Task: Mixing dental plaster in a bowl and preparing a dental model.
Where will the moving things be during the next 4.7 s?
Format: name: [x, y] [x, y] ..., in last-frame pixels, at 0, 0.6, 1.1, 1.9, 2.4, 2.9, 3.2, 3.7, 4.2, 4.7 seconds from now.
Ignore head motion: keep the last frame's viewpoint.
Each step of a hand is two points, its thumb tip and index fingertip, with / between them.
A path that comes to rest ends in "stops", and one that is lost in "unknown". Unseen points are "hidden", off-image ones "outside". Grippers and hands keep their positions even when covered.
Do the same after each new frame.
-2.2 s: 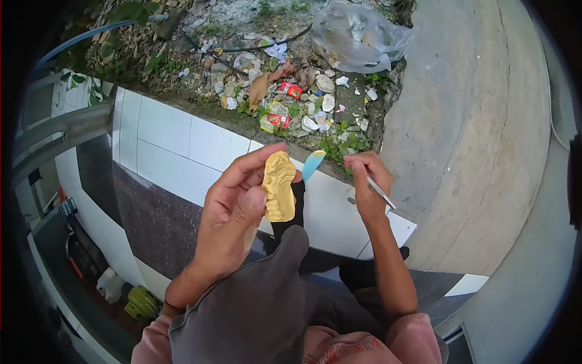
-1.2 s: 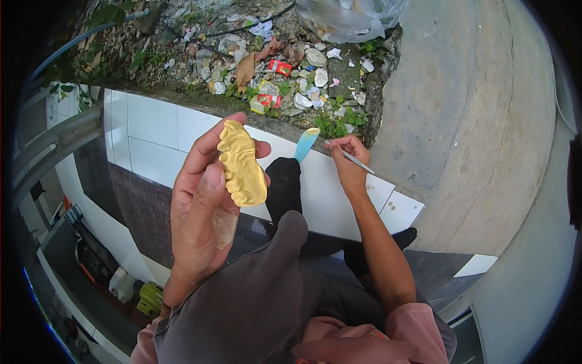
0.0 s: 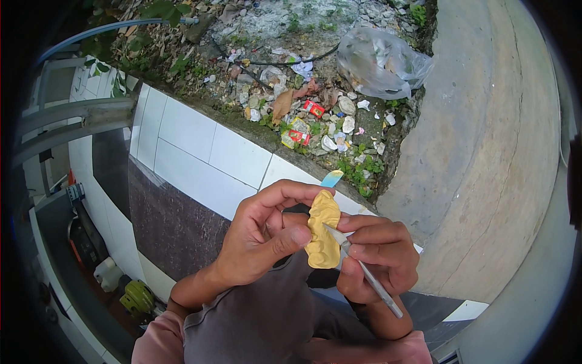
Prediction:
yellow plaster dental model: [323, 230] [324, 232] [329, 219] [311, 207] [311, 212] [286, 229] [274, 239] hidden hidden hidden
metal carving knife: [364, 269] [361, 259] [412, 252] [384, 253] [369, 202] [339, 194] [340, 193] [528, 289] hidden hidden
blue plastic spatula: [330, 181] [330, 181] [330, 181] [330, 181] [330, 181] [326, 187] [325, 185] [523, 288] hidden hidden
left hand: [302, 229]/[319, 191] [307, 230]/[323, 197] [309, 219]/[326, 179] [307, 226]/[307, 180] [315, 234]/[305, 181] [284, 250]/[281, 195] [269, 260]/[258, 199] unknown
right hand: [341, 251]/[359, 246] [334, 246]/[328, 225] [393, 244]/[401, 217] [367, 215]/[369, 220] [354, 182]/[363, 174] [328, 188]/[340, 181] [330, 178]/[340, 175] [489, 223]/[486, 216] unknown

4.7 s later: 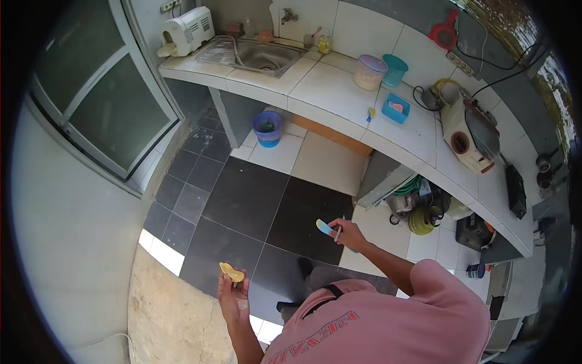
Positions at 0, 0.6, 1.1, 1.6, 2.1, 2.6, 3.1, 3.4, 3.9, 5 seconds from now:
yellow plaster dental model: [232, 272] [302, 146] [399, 107] stops
metal carving knife: [339, 231] [376, 195] [415, 147] [413, 137] [419, 136] [418, 125] stops
blue plastic spatula: [328, 229] [377, 160] [418, 113] [416, 105] [412, 107] [412, 107] [412, 107] [412, 107] [412, 107] [420, 153]
round purple lid: [372, 63] [372, 63] [372, 63] [372, 63] [371, 69] [371, 70] [371, 69] [372, 69] hidden [388, 65]
left hand: [225, 277]/[226, 267] [304, 145]/[304, 140] [394, 110]/[396, 104] [374, 100]/[377, 92] [360, 83]/[370, 69] [363, 81]/[371, 69] [364, 75]/[371, 69] [364, 79]/[369, 71] [369, 70]/[353, 68] [279, 49]/[272, 47]
right hand: [328, 234]/[329, 229] [366, 192]/[371, 189] [407, 148]/[413, 147] [406, 140]/[412, 138] [421, 146]/[420, 140] [423, 148]/[423, 145] [409, 113]/[411, 111] [377, 74]/[378, 70] [395, 51]/[398, 49] [416, 166]/[419, 166]

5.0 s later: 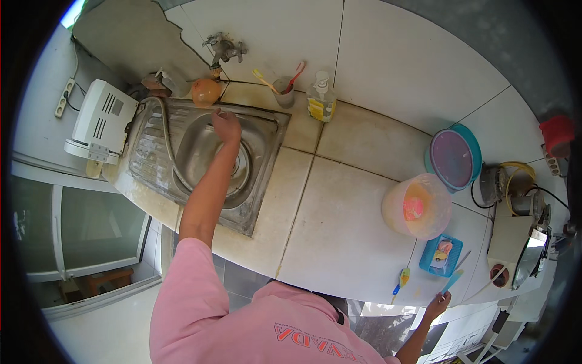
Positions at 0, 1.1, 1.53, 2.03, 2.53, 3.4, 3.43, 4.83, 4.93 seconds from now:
blue plastic spatula: [451, 283] [349, 242] [349, 242] [349, 242] [349, 242] [349, 242] [349, 242] [326, 183] [281, 111]
pink plastic scoop: [414, 208] [414, 208] [409, 190] [406, 198] [410, 216] [417, 204] [420, 204] [423, 190] [423, 190]
orange mixing bowl: [206, 91] [198, 92] [225, 164] [337, 212] [384, 204] [362, 210] [364, 211] [199, 121] [192, 122]
left hand: [230, 111]/[218, 109] [198, 88]/[176, 90] [192, 157]/[206, 153] [298, 190]/[317, 191] [353, 184]/[372, 193] [330, 189]/[350, 191] [331, 189]/[352, 192] [193, 121]/[210, 113] [190, 122]/[207, 115]
right hand: [442, 294]/[445, 292] [406, 219]/[411, 205] [407, 195]/[407, 200] [417, 199]/[410, 196] [398, 248]/[405, 230] [423, 205]/[416, 200] [428, 209]/[422, 202] [328, 189]/[332, 189] [282, 118]/[290, 120]

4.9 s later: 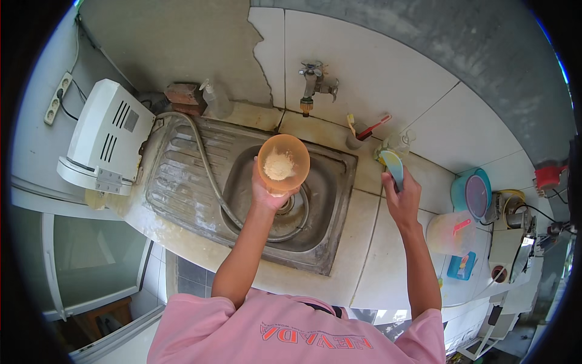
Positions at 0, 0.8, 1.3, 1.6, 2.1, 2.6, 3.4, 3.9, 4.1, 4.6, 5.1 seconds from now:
blue plastic spatula: [395, 171] [320, 63] [352, 125] [322, 173] [311, 168] [299, 179] [296, 185] [297, 176] [295, 176] [306, 189] [298, 177]
orange mixing bowl: [284, 163] [282, 152] [307, 134] [298, 168] [302, 171] [303, 174] [298, 178] [296, 174] [296, 178] [294, 181] [297, 167]
left hand: [262, 157]/[283, 151] [263, 151]/[279, 143] [288, 135]/[303, 126] [278, 160]/[294, 153] [281, 161]/[298, 155] [279, 167]/[296, 160] [276, 169]/[295, 163] [272, 168]/[290, 160] [272, 168]/[290, 162] [270, 170]/[288, 165] [277, 160]/[293, 153]
right hand: [388, 175]/[392, 176] [314, 73]/[339, 72] [365, 137]/[366, 141] [338, 185]/[335, 178] [325, 184]/[324, 182] [317, 188]/[320, 189] [308, 198]/[307, 198] [314, 191]/[311, 184] [316, 186]/[307, 176] [317, 195]/[313, 192] [316, 184]/[317, 184]

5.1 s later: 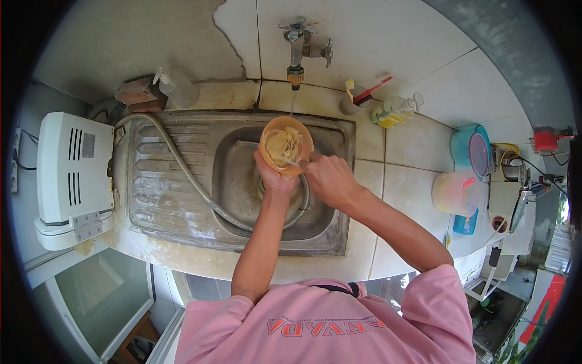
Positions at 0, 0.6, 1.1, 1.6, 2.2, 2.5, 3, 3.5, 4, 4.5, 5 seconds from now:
blue plastic spatula: [293, 163] [306, 145] [301, 160] [318, 170] [377, 204] [398, 211] [405, 221] [403, 246] [426, 236] [434, 235] [428, 232]
pink plastic scoop: [467, 184] [467, 184] [467, 184] [467, 184] [467, 184] [467, 184] [467, 184] [453, 190] [477, 202] [472, 205] [447, 200]
orange mixing bowl: [286, 147] [289, 148] [287, 165] [305, 172] [366, 189] [389, 191] [395, 197] [394, 221] [419, 210] [431, 209] [424, 206]
left hand: [261, 143]/[279, 131] [263, 148]/[278, 133] [257, 162]/[273, 147] [276, 167]/[293, 154] [348, 179]/[361, 171] [376, 181]/[385, 173] [387, 186]/[397, 181] [388, 204]/[395, 203] [410, 197]/[420, 195] [423, 196]/[434, 194] [416, 195]/[427, 192]
right hand: [315, 165]/[315, 164] [320, 160]/[322, 160] [316, 178]/[318, 177] [335, 190]/[333, 185] [393, 210]/[389, 203] [408, 214]/[406, 218] [464, 193]/[466, 200] [451, 191]/[450, 197] [478, 207]/[476, 204] [471, 221]/[476, 212] [453, 200]/[451, 203]

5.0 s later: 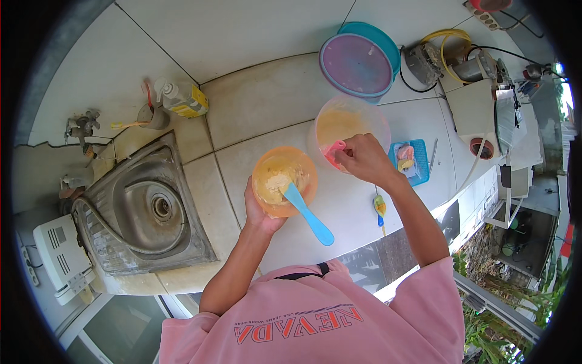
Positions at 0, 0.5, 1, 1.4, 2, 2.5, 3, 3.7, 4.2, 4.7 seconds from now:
blue plastic spatula: [307, 213] [319, 211] [318, 202] [282, 176] [244, 210] [214, 230] [180, 210] [176, 223] [167, 227] [143, 237]
pink plastic scoop: [337, 153] [352, 156] [349, 130] stops
orange mixing bowl: [285, 181] [297, 178] [292, 171] [283, 171] [243, 184] [214, 203] [189, 208] [154, 214] [148, 219] [147, 219]
left hand: [260, 172]/[283, 160] [271, 169]/[295, 156] [261, 163]/[289, 150] [252, 166]/[271, 154] [217, 178]/[235, 166] [187, 198]/[207, 186] [164, 209]/[176, 194] [141, 220]/[146, 203] [135, 227]/[139, 210] [133, 227]/[138, 208]
right hand: [341, 151]/[346, 155] [361, 186]/[359, 170] [341, 185]/[358, 166] [307, 194]/[302, 186] [274, 215]/[268, 207] [221, 234]/[225, 230] [198, 220]/[193, 213] [130, 170]/[133, 168] [134, 154]/[134, 155] [147, 235]/[147, 228]

